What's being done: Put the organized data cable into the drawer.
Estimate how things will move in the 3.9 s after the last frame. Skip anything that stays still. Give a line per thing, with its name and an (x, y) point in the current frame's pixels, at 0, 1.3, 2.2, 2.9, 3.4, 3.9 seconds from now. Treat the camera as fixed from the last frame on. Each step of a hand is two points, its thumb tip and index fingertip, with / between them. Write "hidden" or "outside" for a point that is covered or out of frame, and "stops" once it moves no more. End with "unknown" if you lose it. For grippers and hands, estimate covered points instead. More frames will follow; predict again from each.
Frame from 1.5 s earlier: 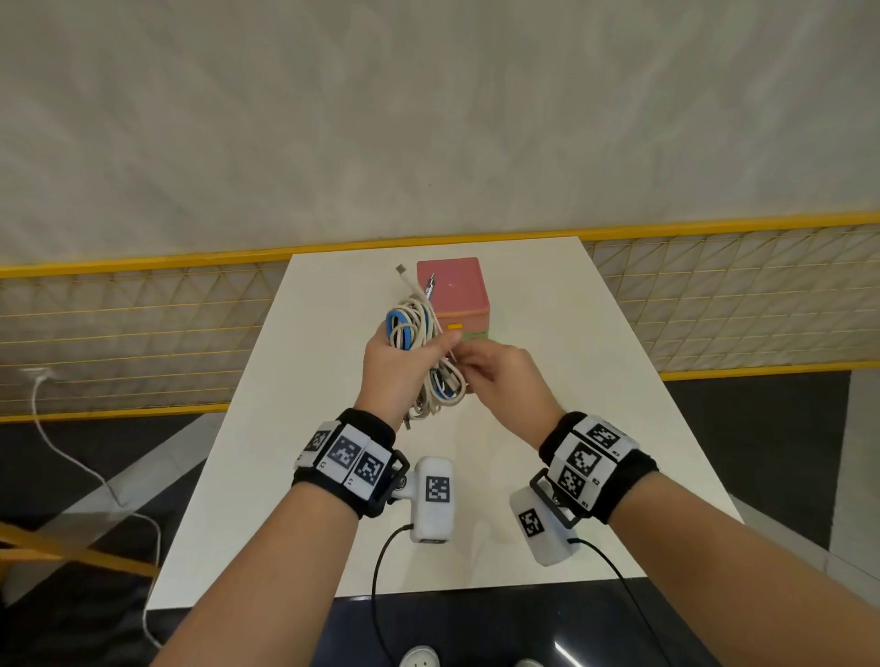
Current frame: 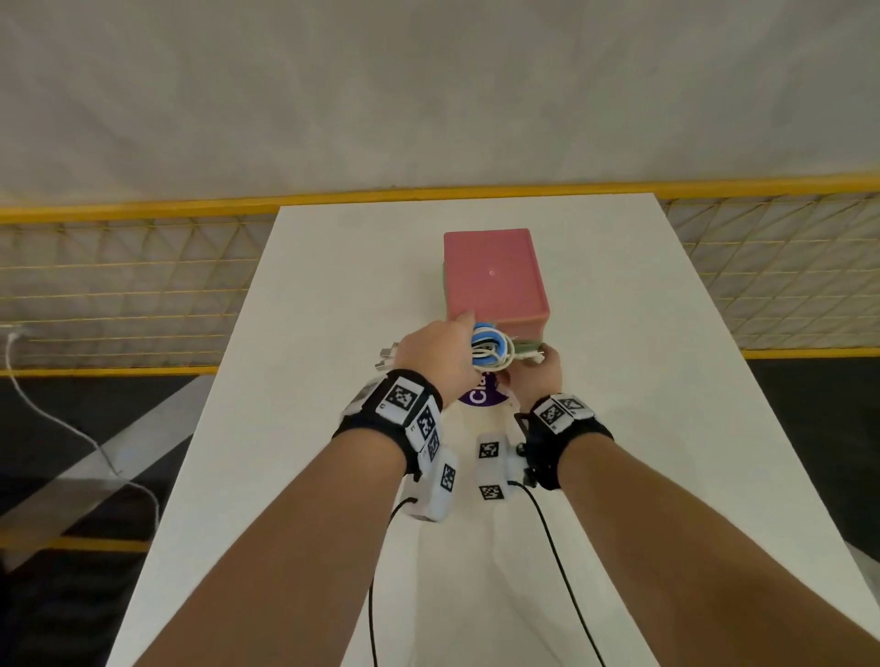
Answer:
coiled white and blue cable bundle: (487, 349) hidden (507, 359) (504, 369) (505, 376) (501, 378)
green drawer with yellow handle: (517, 351) (504, 377) (499, 391) stops
left hand: (471, 364)/(474, 317) (503, 377)/(495, 371) (503, 377)/(473, 355) (511, 404)/(473, 347) (514, 409)/(483, 350) (502, 417)/(487, 394)
right hand: (497, 365)/(519, 355) (523, 414)/(517, 355) (525, 414)/(516, 353) (519, 417)/(517, 353) (535, 415)/(514, 366) (535, 441)/(515, 402)

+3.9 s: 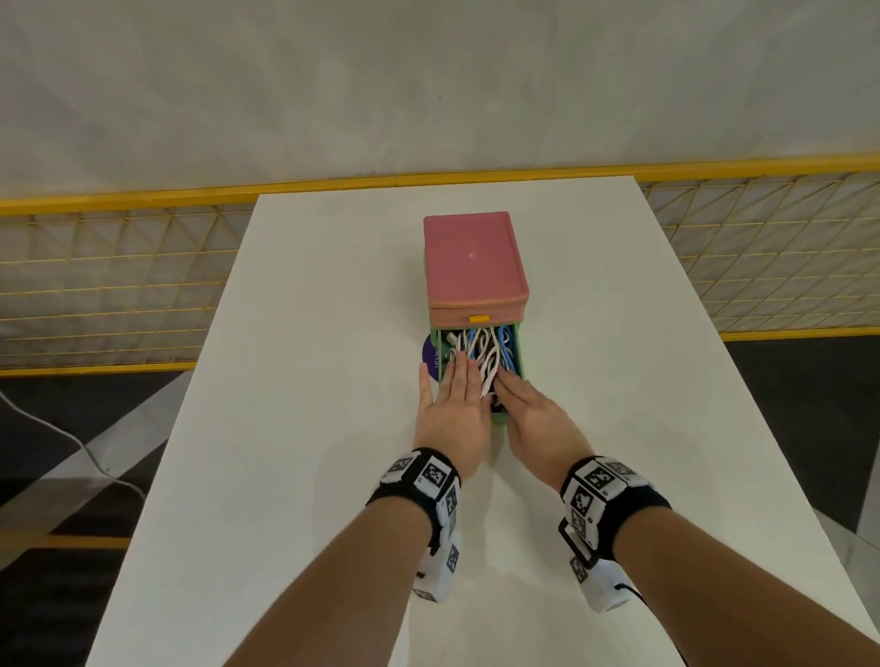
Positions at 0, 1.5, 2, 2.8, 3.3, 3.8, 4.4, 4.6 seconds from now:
coiled white and blue cable bundle: (481, 360) (484, 359) (479, 362) (469, 342) (468, 343) (468, 336) (479, 346) (479, 344)
green drawer with yellow handle: (480, 374) (480, 374) (480, 374) (476, 357) stops
left hand: (482, 399)/(468, 377) (465, 390)/(460, 347) (426, 328)/(450, 272) (495, 371)/(526, 344) (483, 372)/(512, 334) (496, 357)/(505, 322) (467, 368)/(467, 352) (468, 361)/(463, 332)
right hand: (515, 422)/(495, 384) (491, 405)/(479, 367) (525, 440)/(493, 394) (508, 433)/(492, 413) (496, 428)/(481, 408) (497, 411)/(484, 381) (522, 391)/(498, 358) (512, 380)/(485, 351)

